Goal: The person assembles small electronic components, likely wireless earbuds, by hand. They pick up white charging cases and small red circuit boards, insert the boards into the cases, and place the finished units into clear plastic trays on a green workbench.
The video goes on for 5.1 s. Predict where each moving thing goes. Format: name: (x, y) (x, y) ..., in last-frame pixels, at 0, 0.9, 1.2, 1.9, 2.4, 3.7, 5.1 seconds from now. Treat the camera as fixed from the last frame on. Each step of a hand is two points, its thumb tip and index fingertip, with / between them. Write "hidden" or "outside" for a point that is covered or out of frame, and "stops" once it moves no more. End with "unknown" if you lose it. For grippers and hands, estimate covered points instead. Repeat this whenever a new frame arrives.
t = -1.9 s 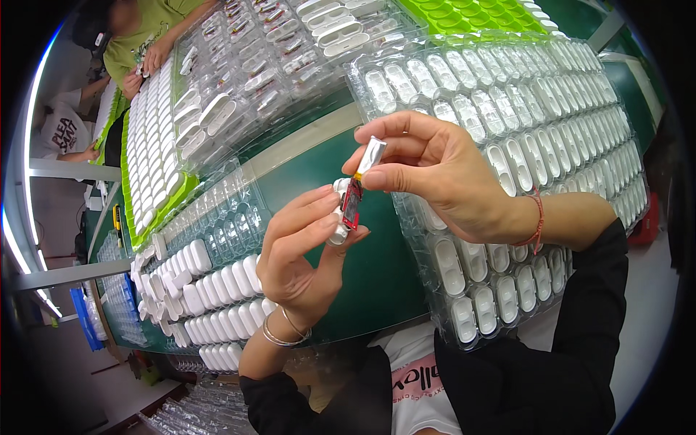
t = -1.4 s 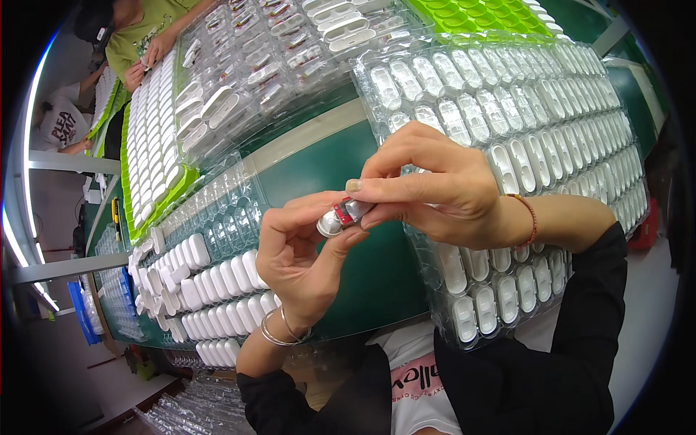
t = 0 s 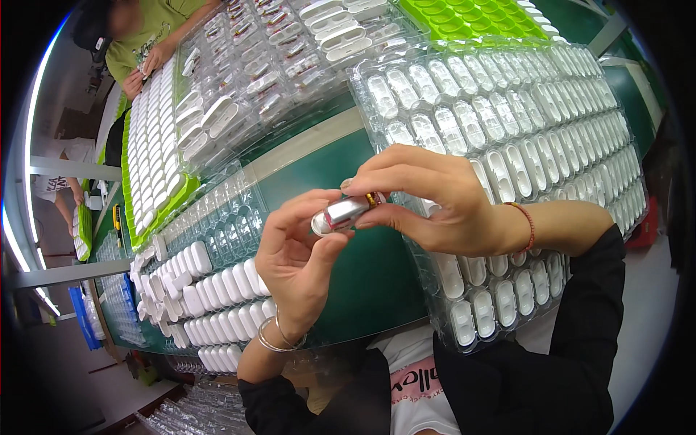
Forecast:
white case insert with red circuit board and battery: (345, 212) (183, 74) (218, 47) (191, 80) stops
white case insert with red circuit board and battery: hidden hidden hidden hidden hidden (336, 175) (351, 241)
left hand: (339, 239)/(314, 197) (191, 80)/(177, 77) (223, 52)/(220, 48) (288, 38)/(282, 33) (278, 39)/(274, 32) (314, 193)/(324, 176) (346, 255)/(334, 221)
right hand: (372, 218)/(350, 189) (372, 215)/(345, 185) (377, 218)/(354, 192) (374, 216)/(358, 197) (373, 217)/(357, 200) (362, 166)/(331, 175) (370, 258)/(350, 226)

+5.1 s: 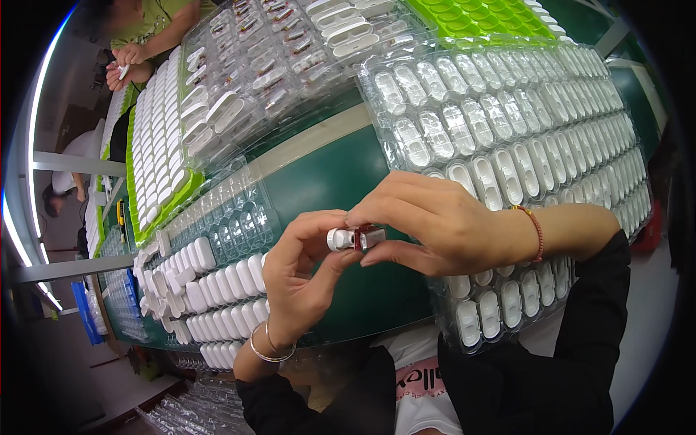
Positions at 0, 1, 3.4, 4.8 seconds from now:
white case insert with red circuit board and battery: (357, 238) (369, 259) (353, 242) (360, 241)
left hand: (352, 252)/(340, 218) (380, 273)/(356, 250) (365, 256)/(359, 223) (363, 251)/(357, 219)
right hand: (376, 256)/(356, 223) (374, 253)/(371, 240) (372, 239)/(343, 225) (383, 238)/(357, 234)

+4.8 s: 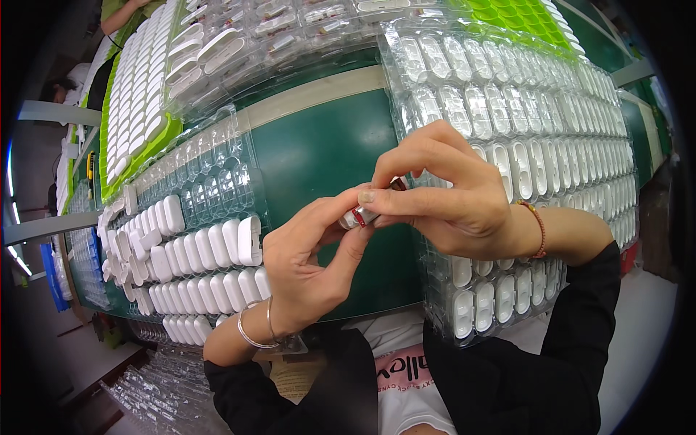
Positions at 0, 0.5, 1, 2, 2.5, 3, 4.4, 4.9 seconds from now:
white case insert with red circuit board and battery: (365, 212) (366, 192) (282, 42) hidden hidden hidden hidden hidden
white case insert with red circuit board and battery: hidden hidden hidden hidden hidden hidden (313, 61) (342, 205)
left hand: (364, 225)/(363, 186) (358, 223)/(347, 170) (274, 63)/(266, 39) unknown
right hand: (391, 211)/(370, 202) (389, 196)/(372, 168) (402, 171)/(383, 119) (391, 185)/(370, 163) (389, 188)/(370, 166) (381, 189)/(366, 173) (387, 177)/(383, 141) (379, 218)/(368, 189)

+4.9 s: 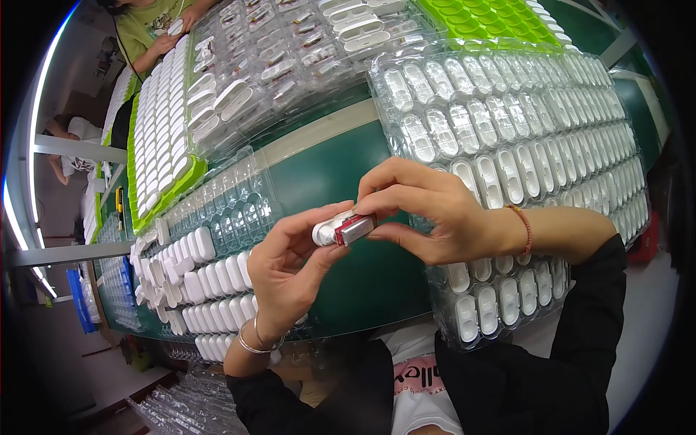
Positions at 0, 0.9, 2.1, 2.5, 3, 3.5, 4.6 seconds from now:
white case insert with red circuit board and battery: (344, 228) (353, 225) (217, 40) hidden hidden hidden hidden
white case insert with red circuit board and battery: hidden hidden hidden (245, 10) (353, 158) (358, 187) (344, 202)
left hand: (341, 246)/(329, 210) (343, 243)/(339, 212) (253, 28)/(249, 22) (254, 15)/(242, 13) (361, 189)/(338, 142) (376, 214)/(352, 159) (346, 221)/(325, 211)
right hand: (377, 237)/(361, 213) (381, 231)/(368, 211) (376, 222)/(365, 206) (368, 228)/(358, 215) (377, 192)/(363, 146) (370, 195)/(352, 172) (380, 215)/(382, 198)

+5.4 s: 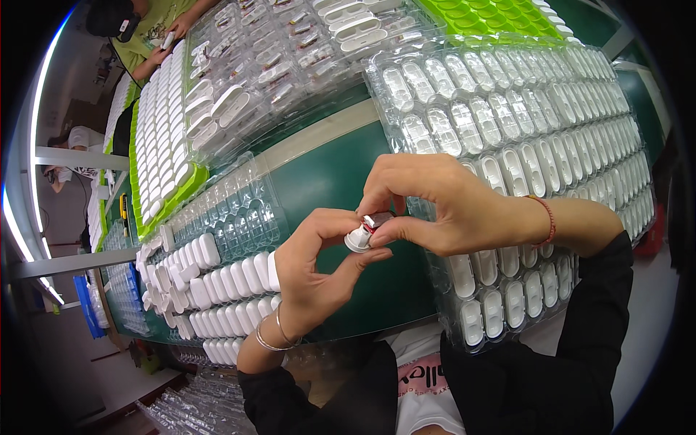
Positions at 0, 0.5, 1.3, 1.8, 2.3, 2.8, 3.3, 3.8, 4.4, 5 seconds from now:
white case insert with red circuit board and battery: (367, 232) (374, 252) (358, 243) (368, 248) (369, 268) (361, 268) (358, 241) (351, 239) (352, 225) (357, 227)
left hand: (372, 246)/(360, 222) (387, 259)/(370, 240) (359, 243)/(345, 227) (379, 263)/(359, 239) (380, 269)/(368, 250) (373, 264)/(359, 247) (372, 256)/(349, 228) (353, 245)/(337, 221) (362, 251)/(336, 210) (341, 237)/(325, 222)
right hand: (382, 241)/(376, 217) (388, 250)/(392, 232) (384, 252)/(375, 225) (385, 254)/(377, 233) (391, 274)/(386, 251) (390, 263)/(373, 252) (388, 246)/(365, 225) (389, 246)/(364, 224) (389, 222)/(365, 208) (383, 241)/(353, 209)

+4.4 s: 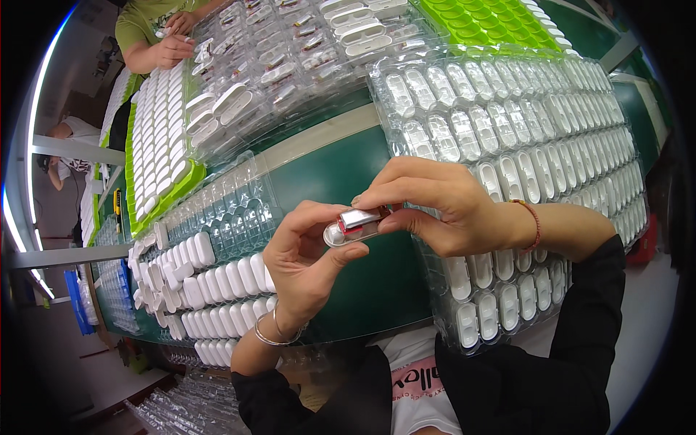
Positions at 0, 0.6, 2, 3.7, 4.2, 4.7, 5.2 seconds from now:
white case insert with red circuit board and battery: (355, 225) (359, 227) (322, 198) stops
white charging case shell: (204, 249) (204, 249) (204, 246) (369, 227) (372, 226) (371, 229) (381, 236)
white charging case lid: hidden hidden hidden (396, 185) (389, 196) (383, 194) (379, 196)
left hand: (362, 251)/(338, 210) (342, 238)/(327, 222) (196, 236)/(188, 242) (354, 231)/(352, 196) (358, 233)/(353, 200) (358, 238)/(348, 203) (360, 243)/(348, 214)
right hand: (390, 224)/(368, 208) (383, 242)/(357, 209) (446, 56)/(447, 67) (408, 193)/(394, 180) (396, 212)/(393, 201) (400, 222)/(388, 207) (403, 224)/(391, 213)

